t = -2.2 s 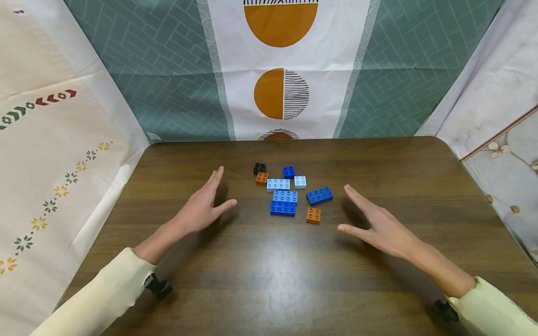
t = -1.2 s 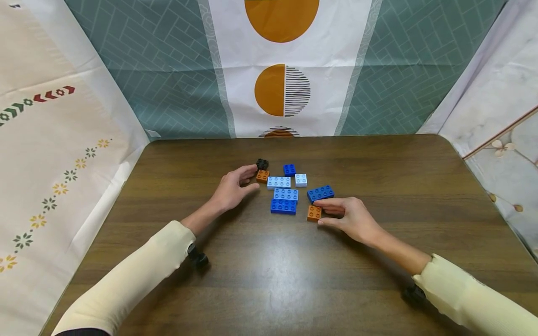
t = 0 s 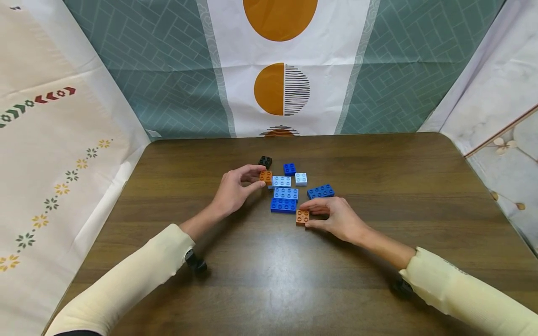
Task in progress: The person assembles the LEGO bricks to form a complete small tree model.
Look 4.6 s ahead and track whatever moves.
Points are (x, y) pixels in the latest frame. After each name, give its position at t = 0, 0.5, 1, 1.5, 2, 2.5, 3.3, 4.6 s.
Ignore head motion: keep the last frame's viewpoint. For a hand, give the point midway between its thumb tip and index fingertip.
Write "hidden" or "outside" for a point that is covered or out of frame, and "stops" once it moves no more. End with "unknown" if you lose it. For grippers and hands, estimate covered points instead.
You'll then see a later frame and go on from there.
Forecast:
orange square brick: (303, 217) (298, 220) (299, 221) (298, 225) stops
orange square brick: (266, 177) (280, 197) (291, 210) (297, 216) stops
left hand: (262, 177) (276, 196) (289, 210) (295, 217) stops

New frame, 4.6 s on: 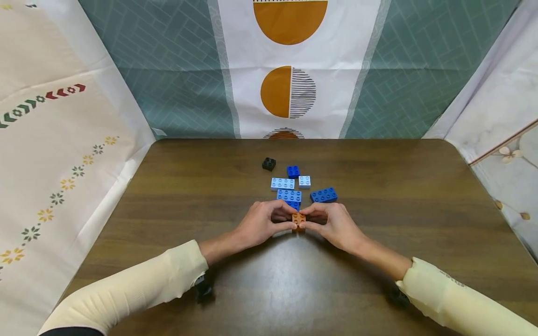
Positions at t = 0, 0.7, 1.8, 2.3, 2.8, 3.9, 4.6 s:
black square brick: (269, 164) (269, 164) (269, 163) (268, 164) (269, 165) (286, 187) (297, 213)
left hand: (294, 220) (277, 178) (266, 161) (268, 162) (268, 162) (282, 188) (293, 213)

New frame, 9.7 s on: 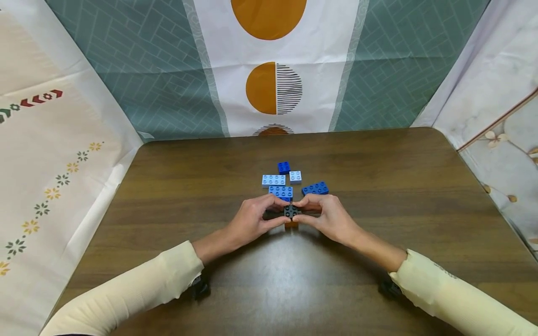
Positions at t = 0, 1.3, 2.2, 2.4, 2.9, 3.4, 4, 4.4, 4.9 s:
blue long brick: (315, 189) (315, 189) (313, 193) (313, 194) (309, 200) (308, 207) stops
right hand: (291, 215) (318, 179) (315, 190) (314, 192) (312, 201) (309, 207) stops

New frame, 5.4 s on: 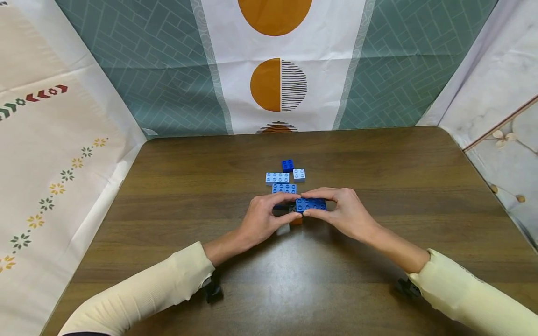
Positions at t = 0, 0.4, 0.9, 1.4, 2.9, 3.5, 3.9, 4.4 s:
left hand: (298, 207) (290, 199) (271, 195) (273, 200) (273, 207) stops
right hand: (302, 206) (301, 206) (300, 206) (300, 206) (300, 206) (294, 205) (290, 204) (289, 205)

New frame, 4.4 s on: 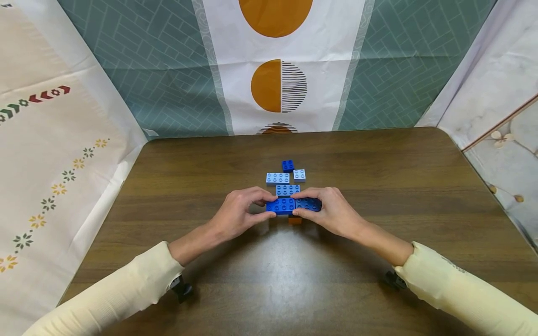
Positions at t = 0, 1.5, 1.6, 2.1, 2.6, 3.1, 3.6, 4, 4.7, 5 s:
left hand: (273, 209) (281, 207) (281, 207) (280, 207) (281, 207) (281, 207) (281, 207) (282, 207) (263, 169) (268, 174)

